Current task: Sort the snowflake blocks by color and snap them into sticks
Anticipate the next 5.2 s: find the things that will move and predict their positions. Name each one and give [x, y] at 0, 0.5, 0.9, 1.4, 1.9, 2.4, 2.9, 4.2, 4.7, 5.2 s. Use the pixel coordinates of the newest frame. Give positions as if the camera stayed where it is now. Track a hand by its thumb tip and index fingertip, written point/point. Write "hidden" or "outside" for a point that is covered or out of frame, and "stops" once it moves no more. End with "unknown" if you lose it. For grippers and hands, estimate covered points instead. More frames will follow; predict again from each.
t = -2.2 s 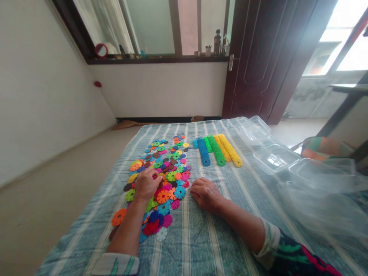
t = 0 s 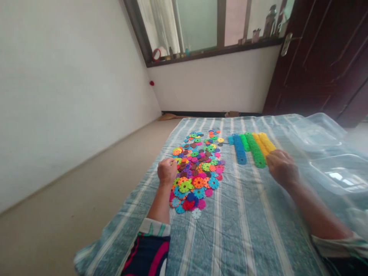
yellow snowflake block: hidden [184, 162] [186, 163] [197, 166] [210, 171] [226, 176] [228, 177] hidden hidden hidden
left hand: [174, 161]/[176, 162] [185, 163]/[184, 164] [186, 163]/[186, 165] [186, 162]/[186, 165] [201, 159]/[202, 163] [227, 173]/[226, 179] [227, 176]/[227, 180] stops
right hand: [268, 159]/[266, 163] [254, 164]/[252, 167] [255, 164]/[252, 168] [254, 165]/[252, 169] [246, 165]/[243, 169] [226, 176]/[225, 178] [229, 175]/[227, 178] [273, 157]/[272, 160] [273, 159]/[271, 158] [270, 160]/[269, 157]

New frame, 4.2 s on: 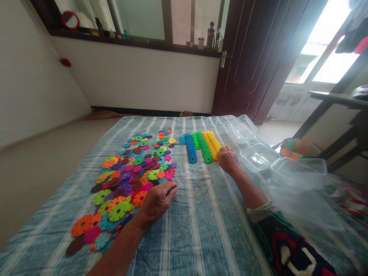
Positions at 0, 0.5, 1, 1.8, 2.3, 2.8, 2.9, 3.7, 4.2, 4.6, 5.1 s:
left hand: [177, 189]/[179, 191] [176, 189]/[179, 191] [176, 189]/[179, 190] [178, 196]/[179, 201] [171, 190]/[172, 195] [122, 179]/[128, 180] [116, 179]/[121, 179] [160, 193]/[159, 180] [155, 190]/[156, 183] [153, 189]/[156, 184] [147, 187]/[151, 184]
right hand: [218, 156]/[218, 159] [218, 158]/[218, 157] [216, 160]/[216, 156] [202, 167]/[205, 172] [187, 193]/[187, 200] [185, 196]/[184, 201] [184, 195]/[184, 200] [183, 193]/[184, 196] [183, 196]/[184, 201] stops

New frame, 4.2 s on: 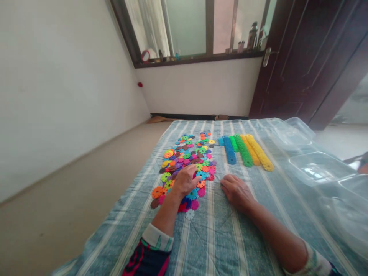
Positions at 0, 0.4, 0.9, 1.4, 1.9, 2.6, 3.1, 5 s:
yellow snowflake block: hidden hidden hidden hidden hidden hidden [201, 163] [271, 164]
left hand: [200, 177]/[200, 171] [198, 175]/[200, 172] [194, 173]/[196, 171] [194, 170]/[196, 169] [198, 166]/[198, 168] [206, 166]/[203, 164] [202, 167]/[200, 167] [218, 171]/[217, 174]
right hand: [223, 186]/[224, 191] [223, 187]/[223, 191] [223, 187]/[224, 192] [223, 187]/[224, 191] [223, 186]/[223, 190] [223, 185]/[223, 189] [223, 185]/[223, 189] [269, 165]/[271, 161]

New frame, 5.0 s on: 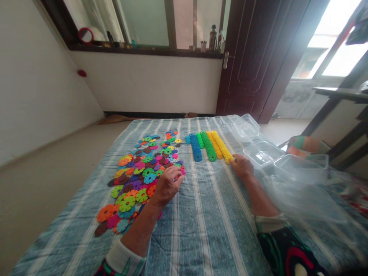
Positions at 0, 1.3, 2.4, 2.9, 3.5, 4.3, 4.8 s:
yellow snowflake block: hidden [118, 181] [125, 170] [156, 174] [194, 178] [225, 155] [225, 154]
left hand: [183, 175]/[183, 178] [141, 171]/[146, 173] [129, 172]/[130, 174] [193, 182]/[193, 185] [192, 182]/[193, 181] [190, 184]/[191, 187] [190, 184]/[192, 188]
right hand: [230, 161]/[232, 156] [219, 166]/[220, 169] [215, 169]/[214, 171] [191, 181]/[189, 181] [198, 175]/[199, 181] [223, 156]/[222, 159] [222, 158]/[222, 158]

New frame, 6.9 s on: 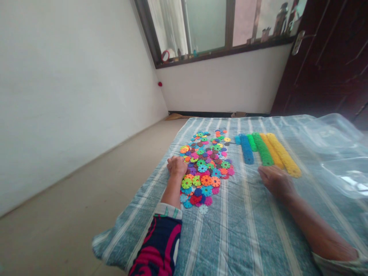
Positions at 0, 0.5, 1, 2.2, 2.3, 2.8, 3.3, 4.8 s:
yellow snowflake block: hidden hidden [186, 159] [184, 156] [187, 153] [240, 171] [289, 161] hidden
left hand: [183, 162]/[184, 162] [185, 162]/[187, 157] [181, 161]/[184, 161] [182, 156]/[184, 159] [185, 154]/[187, 156] [235, 169]/[236, 173] [231, 168]/[232, 170] [220, 165]/[222, 169]
right hand: [261, 171]/[261, 176] [261, 171]/[260, 175] [261, 171]/[261, 176] [260, 170]/[261, 176] [259, 169]/[259, 174] [241, 172]/[240, 175] [288, 159]/[284, 164] [281, 165]/[280, 166]

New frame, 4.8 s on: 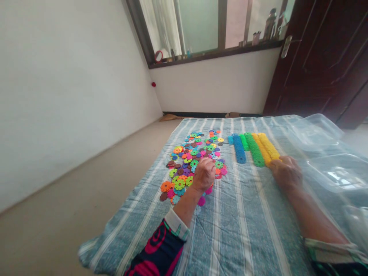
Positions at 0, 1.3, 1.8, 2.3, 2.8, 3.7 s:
left hand: [213, 166]/[215, 170] [197, 173]/[199, 171] [196, 166]/[196, 165] [197, 165]/[197, 167] [197, 167]/[196, 168] [219, 170]/[220, 173]
right hand: [272, 164]/[271, 165] [260, 164]/[259, 169] [259, 164]/[258, 170] [256, 165]/[256, 171] [254, 167]/[255, 174] [235, 173]/[233, 173]

